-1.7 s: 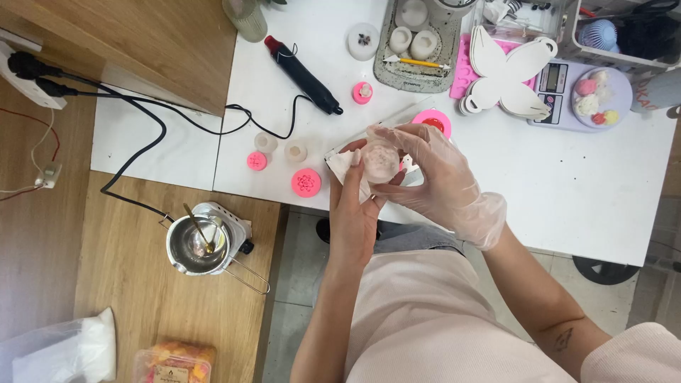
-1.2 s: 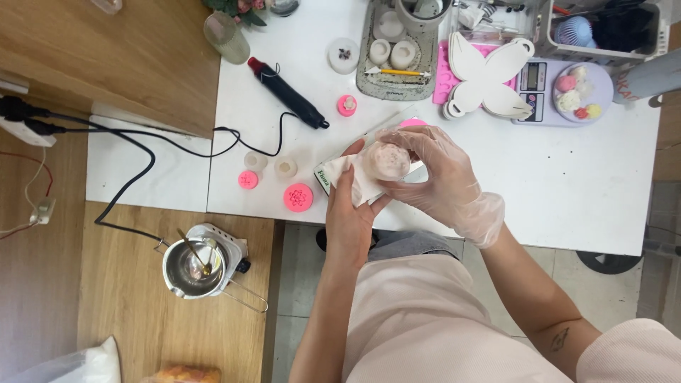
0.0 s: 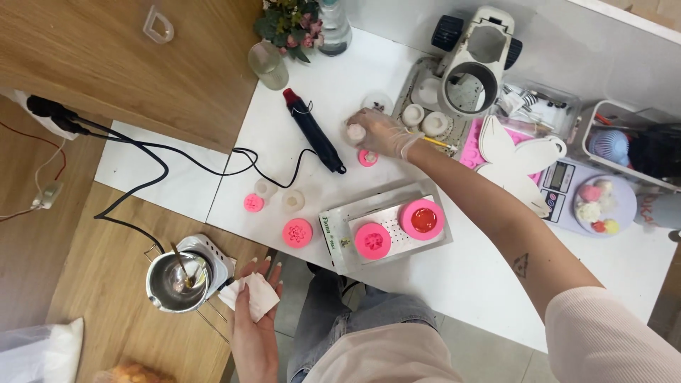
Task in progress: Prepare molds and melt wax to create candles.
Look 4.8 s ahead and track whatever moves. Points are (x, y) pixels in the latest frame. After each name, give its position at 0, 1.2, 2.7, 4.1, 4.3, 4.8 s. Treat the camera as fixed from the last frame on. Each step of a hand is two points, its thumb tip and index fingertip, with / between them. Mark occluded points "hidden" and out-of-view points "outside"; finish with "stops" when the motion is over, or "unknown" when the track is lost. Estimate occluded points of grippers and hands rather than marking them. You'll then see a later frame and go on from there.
white round silicone mold: (435, 124) (441, 130) (334, 285) (348, 271) (349, 272) (344, 268)
white wax flower: hidden hidden hidden (340, 288) (339, 291) (326, 292)
white paper tissue: (251, 296) (320, 273) (306, 292) (310, 278) (311, 280) (304, 271)
left hand: (241, 287)/(251, 265) (314, 267)/(320, 252) (325, 294)/(330, 267) (313, 272)/(330, 259) (315, 273)/(338, 263) (308, 266)/(327, 256)
right hand: (356, 146)/(347, 124) (432, 141)/(448, 122) (319, 321)/(327, 283) (363, 295)/(352, 265) (363, 294)/(355, 267) (353, 293)/(345, 265)

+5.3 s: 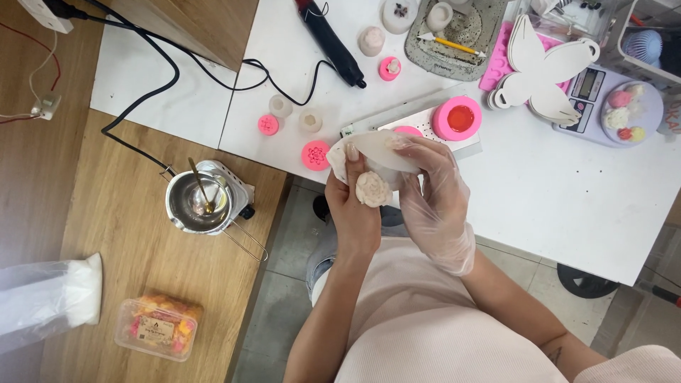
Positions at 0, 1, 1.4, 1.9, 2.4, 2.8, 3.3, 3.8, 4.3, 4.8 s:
white round silicone mold: (385, 154) (407, 174) (412, 172) (431, 173) (468, 150) (470, 132) (385, 83) (380, 97) (377, 92) (377, 92)
white wax flower: (371, 188) (384, 193) (379, 193) (383, 207) (374, 195) (358, 191) (315, 196) (298, 202) (261, 240) (230, 243)
white paper tissue: (340, 160) (373, 151) (379, 152) (398, 165) (412, 158) (402, 150) (337, 152) (281, 180) (203, 237) (173, 275)
left hand: (349, 154)/(370, 148) (384, 160)/(397, 153) (397, 170)/(398, 155) (404, 165)/(419, 161) (396, 148)/(418, 150) (385, 143)/(402, 140) (311, 158)/(332, 139) (258, 189)/(283, 169) (194, 251)/(203, 223) (163, 289)/(172, 264)
right hand: (409, 173)/(405, 146) (404, 201)/(391, 161) (404, 200)/(391, 157) (416, 206)/(418, 152) (469, 169)/(475, 118) (464, 154)/(482, 102) (386, 90)/(375, 74) (367, 119)/(371, 88) (223, 305)/(197, 250) (194, 287)/(192, 261)

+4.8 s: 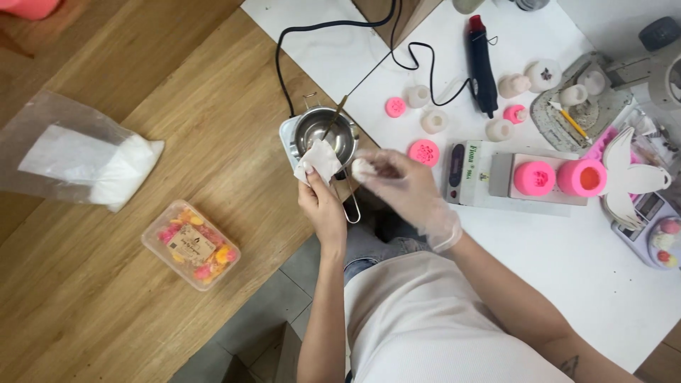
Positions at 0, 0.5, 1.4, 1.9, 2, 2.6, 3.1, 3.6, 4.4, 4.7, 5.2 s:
white wax flower: (363, 169) (332, 148) (328, 145) stops
white paper tissue: (319, 163) (271, 209) (308, 221) (342, 209) (345, 208) (329, 209) (327, 202) (327, 200) (333, 199) (335, 196) (327, 187)
black heat gun with red nozzle: (482, 67) (482, 67) (482, 67) (482, 67) (482, 67) (482, 67) (482, 67) (485, 51) outside outside (459, 81)
steel melting pot with wire handle: (325, 136) (325, 136) (325, 136) (325, 136) (325, 136) (314, 140) (317, 135) (316, 132) (319, 132) (321, 130) (320, 122)
left hand: (309, 169)/(317, 154) (258, 214)/(273, 202) (295, 222)/(310, 218) (327, 209)/(345, 202) (329, 208)/(347, 200) (322, 211)/(334, 205) (323, 204)/(340, 202) (323, 201)/(340, 198) (329, 199)/(343, 197) (333, 198)/(347, 196) (325, 190)/(338, 188)
right hand: (361, 180)/(363, 158) (332, 157)/(335, 143) (404, 168)/(405, 157) (392, 179)/(390, 165) (395, 191)/(393, 177) (368, 148)/(374, 129) (357, 96)/(361, 97) (494, 63)/(505, 61) (553, 9)/(564, 10) (637, 13)/(589, 4) (485, 124)/(454, 114)

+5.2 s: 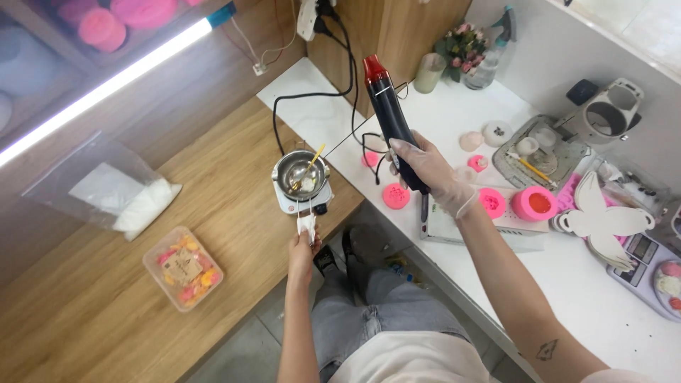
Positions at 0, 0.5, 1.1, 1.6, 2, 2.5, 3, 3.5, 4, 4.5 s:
white paper tissue: (306, 227) (301, 222) (295, 223) (294, 220) (292, 222) (293, 221) (292, 221) (294, 223) (292, 225) (285, 230)
black heat gun with red nozzle: (396, 126) (376, 182) (374, 181) (377, 176) (374, 174) (371, 171) (372, 170) (373, 178) (372, 178) (370, 182)
left hand: (304, 229)/(317, 228) (296, 224)/(307, 225) (291, 222)/(304, 223) (290, 221)/(302, 223) (289, 222)/(301, 224) (288, 220)/(302, 224) (287, 220)/(301, 224) (289, 222)/(300, 227) (283, 222)/(296, 232) (276, 225)/(289, 232)
right hand: (398, 136)/(384, 139) (379, 198)/(383, 174) (378, 198)/(383, 175) (384, 192)/(388, 170) (379, 190)/(385, 167) (375, 188)/(383, 165) (376, 186)/(383, 163) (377, 192)/(384, 170) (377, 190)/(383, 168) (377, 189)/(377, 166)

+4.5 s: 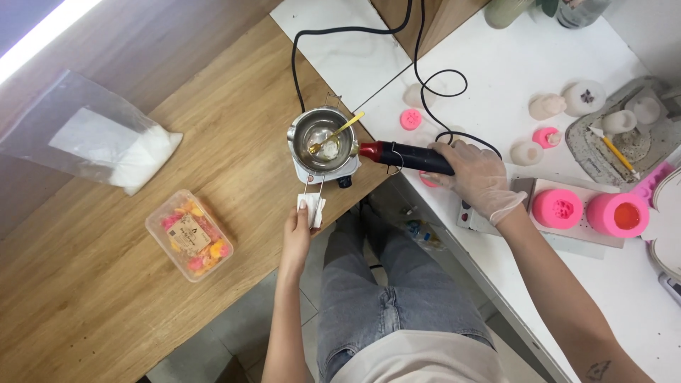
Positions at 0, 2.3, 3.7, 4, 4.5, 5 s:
white paper tissue: (311, 209) hidden (281, 206) (295, 213) (330, 218) (337, 215)
black heat gun with red nozzle: (417, 159) (415, 157) (420, 166) (425, 169) (421, 163) (394, 143)
steel melting pot with wire handle: (322, 140) (316, 152) (316, 152) (316, 152) (324, 156) (303, 150)
left hand: (300, 203)/(315, 210) outside (268, 203)/(278, 208) (282, 208)/(295, 215) (317, 212)/(338, 218) (330, 207)/(352, 214)
right hand: (428, 179)/(435, 147) (429, 179)/(437, 147) (438, 190)/(442, 152) (437, 193)/(445, 155) (431, 187)/(441, 145) (410, 162)/(411, 131)

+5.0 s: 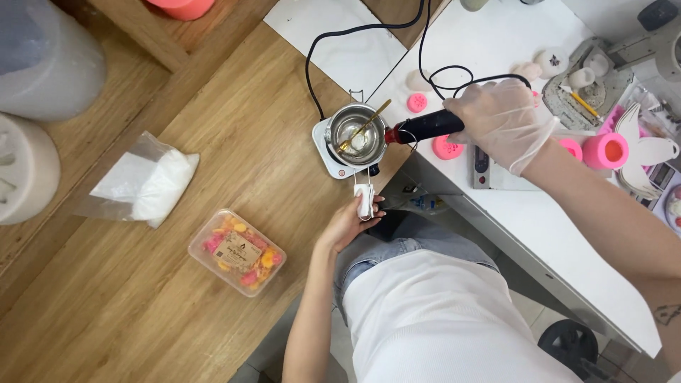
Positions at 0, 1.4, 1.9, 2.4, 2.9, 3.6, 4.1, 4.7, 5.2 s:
white paper tissue: (365, 200) (372, 189) (376, 189) (377, 188) (376, 187) (376, 187) (368, 189) (318, 178) (301, 150)
black heat gun with red nozzle: (437, 123) (399, 95) (400, 93) (399, 92) (402, 93) (407, 100) (422, 95) (408, 123) (404, 114)
steel melting pot with wire handle: (356, 135) (342, 129) (346, 130) (348, 128) (348, 127) (349, 128) (348, 128) (372, 132) (392, 126)
left hand: (359, 193)/(379, 197) (366, 181)/(386, 191) (369, 181)/(389, 190) (370, 179)/(390, 190) (369, 178)/(390, 188) (370, 179)/(389, 188) (362, 182)/(381, 192) (317, 165)/(312, 183) (316, 140)/(294, 155)
right hand: (454, 140)/(453, 110) (425, 110)/(434, 85) (428, 104)/(434, 87) (429, 98)/(432, 84) (435, 96)/(437, 85) (435, 108)/(443, 95) (443, 118)/(457, 88) (436, 136)/(429, 109) (425, 121)/(420, 99)

